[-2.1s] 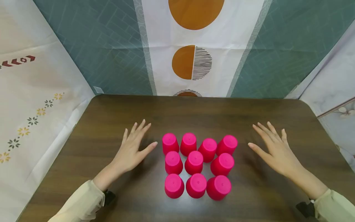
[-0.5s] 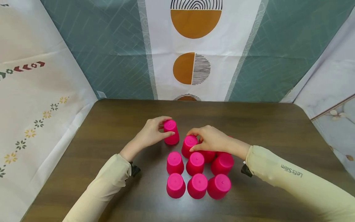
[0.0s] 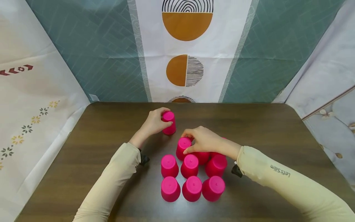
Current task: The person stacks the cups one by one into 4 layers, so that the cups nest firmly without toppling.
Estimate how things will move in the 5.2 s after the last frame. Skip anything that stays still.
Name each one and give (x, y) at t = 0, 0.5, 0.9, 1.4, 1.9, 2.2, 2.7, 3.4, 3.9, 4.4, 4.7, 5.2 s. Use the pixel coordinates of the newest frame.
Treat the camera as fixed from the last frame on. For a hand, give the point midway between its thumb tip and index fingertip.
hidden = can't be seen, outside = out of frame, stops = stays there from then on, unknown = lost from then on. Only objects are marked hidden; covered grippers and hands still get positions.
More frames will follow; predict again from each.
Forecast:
pink plastic cup: (184, 148) (182, 147) (179, 136) (181, 120) (178, 122) (176, 122) (174, 122) (184, 121) stops
pink plastic cup: (202, 157) (202, 157) (202, 157) (202, 157) (202, 157) (202, 157) (202, 157) (202, 157) (202, 157) (203, 151) (202, 150) (202, 129)
left hand: (169, 117) (170, 117) (169, 118) (169, 118) (169, 118) (169, 118) (168, 119) (176, 112) (207, 142) (206, 151) (203, 149) (204, 126)
right hand: (181, 147) (181, 146) (181, 133) (185, 117) (182, 120) (181, 120) (181, 120) (191, 117) (215, 136) (219, 145) stops

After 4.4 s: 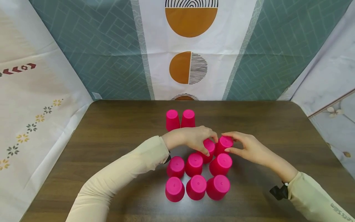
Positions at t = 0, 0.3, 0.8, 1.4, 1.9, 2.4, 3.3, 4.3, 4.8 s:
pink plastic cup: (207, 150) (206, 150) (206, 127) (206, 122) (204, 123) stops
pink plastic cup: (224, 146) (224, 145) (225, 146) (225, 146) (225, 145) (225, 145) (223, 123) (218, 123) (218, 123)
left hand: (210, 150) (207, 148) (208, 124) (207, 118) (206, 118) (206, 118) (206, 118) (207, 111) (195, 132)
right hand: (223, 144) (223, 144) (223, 145) (224, 145) (223, 145) (224, 145) (222, 118) (221, 117) (211, 131)

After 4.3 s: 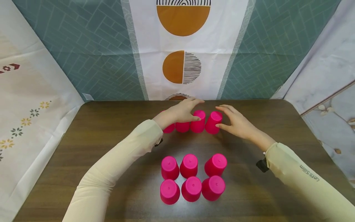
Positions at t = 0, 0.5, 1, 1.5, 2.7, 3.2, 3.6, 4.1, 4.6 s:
pink plastic cup: (170, 168) (170, 168) (170, 168) (169, 166) (165, 111) (167, 105) (171, 106) stops
left hand: (201, 111) (189, 132) (174, 160) (170, 167) (160, 108) (164, 99) (172, 98) (174, 99) (168, 101)
right hand: (215, 117) (205, 132) (188, 154) (183, 166) (186, 167) (187, 167) (187, 167) (188, 167) (188, 162)

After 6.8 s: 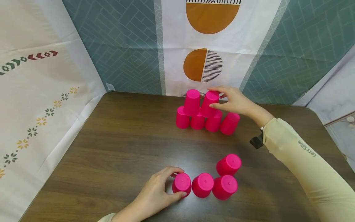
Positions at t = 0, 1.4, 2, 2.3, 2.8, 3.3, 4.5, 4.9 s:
pink plastic cup: (182, 185) (195, 140) (231, 97) (235, 93) (235, 98) (233, 103) (230, 106) (228, 107)
left hand: (183, 184) (194, 138) (229, 94) (235, 89) (237, 93) (237, 98) (234, 99) (232, 98)
right hand: (208, 98) (229, 156) (233, 166) stops

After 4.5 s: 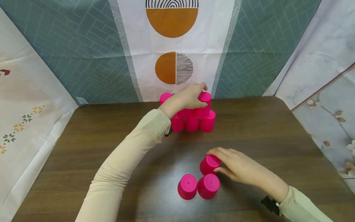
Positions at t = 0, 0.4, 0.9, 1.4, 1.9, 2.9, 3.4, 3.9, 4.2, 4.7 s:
pink plastic cup: (210, 165) (209, 165) (203, 164) (195, 141) (180, 96) (165, 85) (162, 86) (165, 80) stops
left hand: (206, 98) (201, 97) (195, 166) (190, 191) (187, 190) stops
right hand: (211, 164) (210, 164) (206, 163) (200, 137) (190, 92) (174, 79) (172, 80) (183, 87) (194, 109) (200, 160)

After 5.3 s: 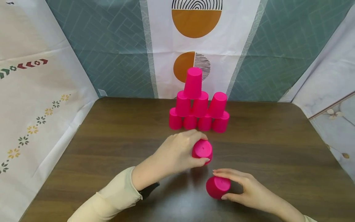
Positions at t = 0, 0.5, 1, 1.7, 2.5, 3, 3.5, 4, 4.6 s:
pink plastic cup: (202, 152) (224, 99) (229, 83) (222, 82) (218, 82) (212, 80) stops
pink plastic cup: (219, 187) (219, 192) (220, 191) (219, 192) (219, 192) (219, 189) (229, 140) (226, 95) (214, 56)
left hand: (205, 151) (224, 99) (226, 82) (218, 78) (215, 76) (214, 75) (217, 83) (218, 96) (213, 59)
right hand: (217, 186) (219, 191) (220, 191) (220, 192) (220, 192) (220, 188) (231, 137) (228, 89) (220, 46)

